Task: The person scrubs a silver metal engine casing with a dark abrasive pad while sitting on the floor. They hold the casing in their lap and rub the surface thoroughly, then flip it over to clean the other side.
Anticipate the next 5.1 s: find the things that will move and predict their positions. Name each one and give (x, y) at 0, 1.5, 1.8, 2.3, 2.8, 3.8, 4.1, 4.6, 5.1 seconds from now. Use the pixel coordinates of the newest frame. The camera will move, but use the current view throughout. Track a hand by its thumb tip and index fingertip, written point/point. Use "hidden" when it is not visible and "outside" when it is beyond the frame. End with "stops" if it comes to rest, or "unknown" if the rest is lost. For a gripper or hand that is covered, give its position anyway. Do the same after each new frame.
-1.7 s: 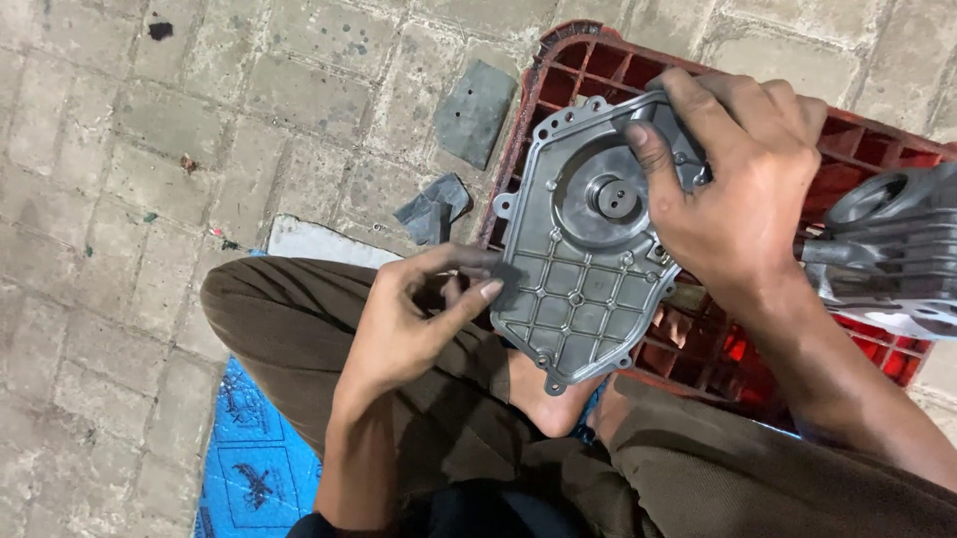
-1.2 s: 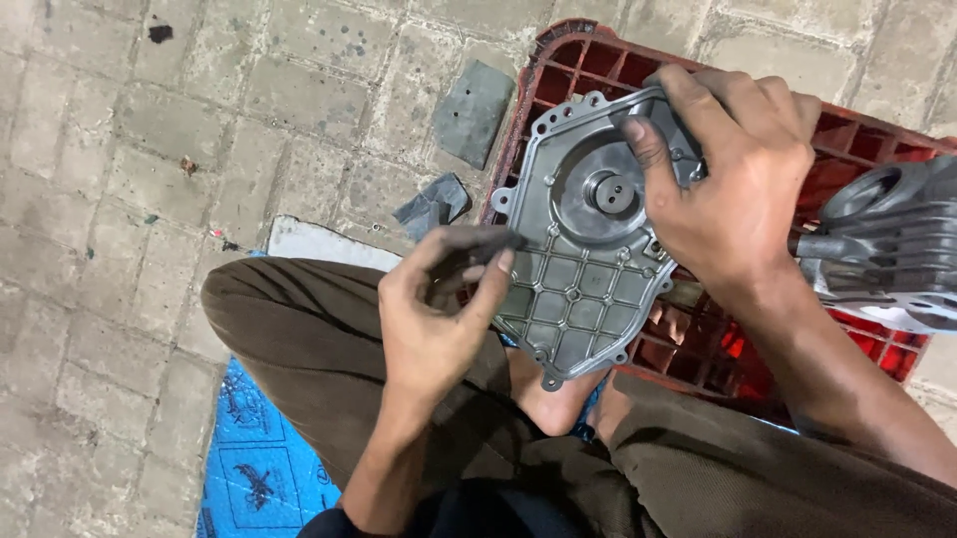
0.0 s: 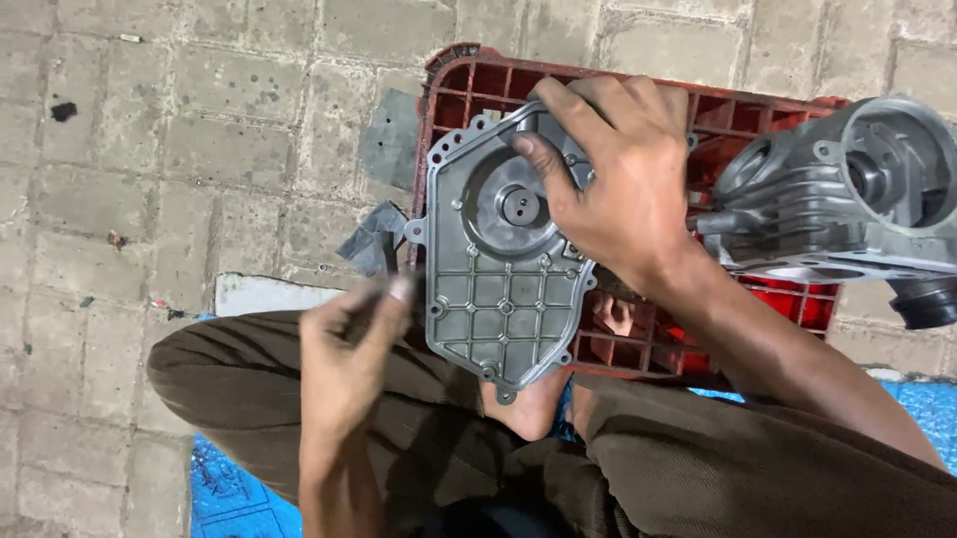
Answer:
silver metal engine cover: (516, 247) (529, 209) (593, 243) (612, 279) (615, 284) (621, 283) (619, 284) (617, 276) (618, 271)
small dark abrasive pad: (407, 279) (477, 288) (554, 318) (566, 329) (506, 278) (537, 273) (529, 251) (630, 352) (567, 377)
left hand: (406, 295)/(414, 284) (472, 340)/(454, 308) (551, 386)/(538, 356) (573, 403)/(560, 355) (516, 387)/(506, 297) (552, 424)/(544, 293) (553, 374)/(529, 265) (603, 495)/(626, 389) (555, 528)/(567, 404)
right hand: (522, 140)/(539, 87) (614, 116)/(631, 77) (736, 240)/(652, 156) (754, 300)/(687, 258) (762, 313)/(705, 263) (762, 309)/(702, 271) (744, 307)/(696, 276) (724, 298)/(682, 273) (732, 296)/(685, 270)

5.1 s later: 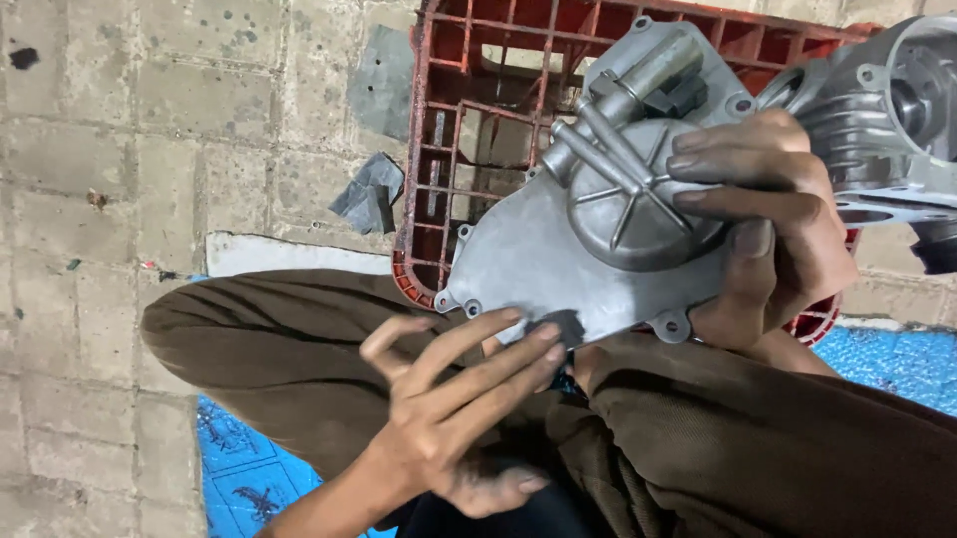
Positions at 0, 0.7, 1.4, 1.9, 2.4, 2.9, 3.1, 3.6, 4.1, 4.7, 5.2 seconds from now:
silver metal engine cover: (616, 212) (609, 216) (593, 228) (601, 219) (601, 221) (600, 223) (598, 223) (600, 220) (614, 223) (615, 215) (617, 216)
small dark abrasive pad: (561, 329) (500, 332) (431, 292) (436, 245) (465, 224) (483, 228) (511, 189) (512, 175) (539, 212) (567, 281) (602, 208)
left hand: (549, 482)/(561, 356) (496, 435)/(501, 352) (450, 400)/(437, 316) (497, 373)/(444, 261) (521, 345)/(472, 238) (509, 379)/(488, 254) (551, 317)/(518, 212) (544, 288)/(517, 199) (533, 341)/(546, 251) (542, 332)/(549, 309) (564, 271)/(588, 226)
right hand: (743, 234)/(691, 208) (751, 234)/(695, 213) (741, 238)/(695, 214) (735, 227)/(685, 207) (717, 231)/(682, 204) (705, 240)/(677, 223) (700, 243)/(664, 221) (691, 237)/(653, 218) (739, 285)/(735, 150) (734, 284)/(697, 164) (714, 254)/(688, 171)

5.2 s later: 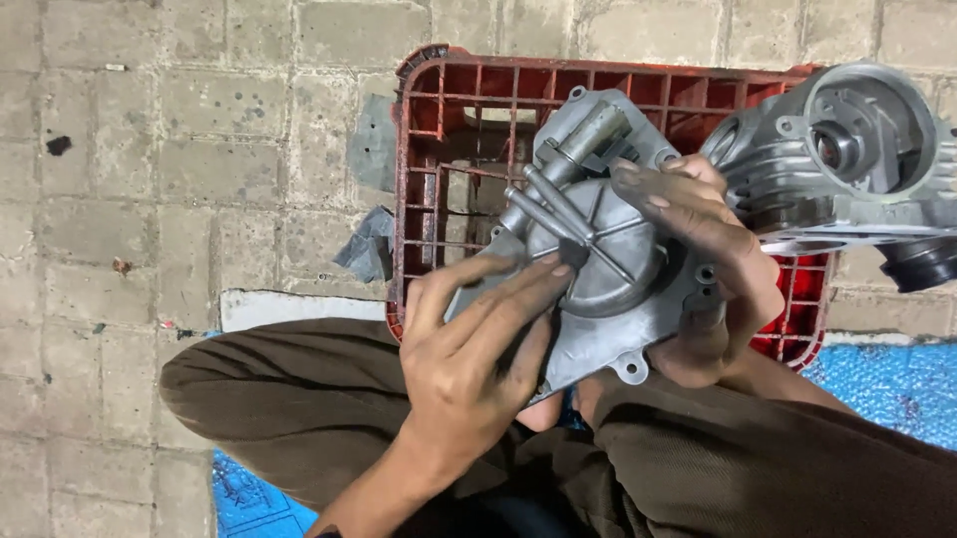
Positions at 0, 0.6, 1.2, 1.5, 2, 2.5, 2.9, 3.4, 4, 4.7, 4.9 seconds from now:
small dark abrasive pad: (573, 256) (571, 265) (572, 271) (574, 269) (591, 261) (598, 281) (600, 285) (611, 275) (634, 338) (476, 276) (458, 287)
left hand: (545, 313)/(560, 273) (535, 306)/(554, 279) (554, 326)/(562, 292) (558, 317)/(563, 284) (580, 304)/(586, 274) (595, 325)/(604, 299) (595, 327)/(600, 301) (602, 318)/(605, 273) (619, 370)/(626, 338) (499, 345)/(466, 278) (505, 334)/(462, 292)
right hand: (673, 294)/(640, 222) (683, 300)/(641, 223) (667, 295)/(638, 222) (662, 303)/(640, 225) (669, 284)/(640, 223) (680, 294)/(645, 225) (666, 294)/(641, 225) (668, 290)/(631, 222) (663, 295)/(633, 228) (651, 292)/(644, 266) (663, 289)/(651, 261)

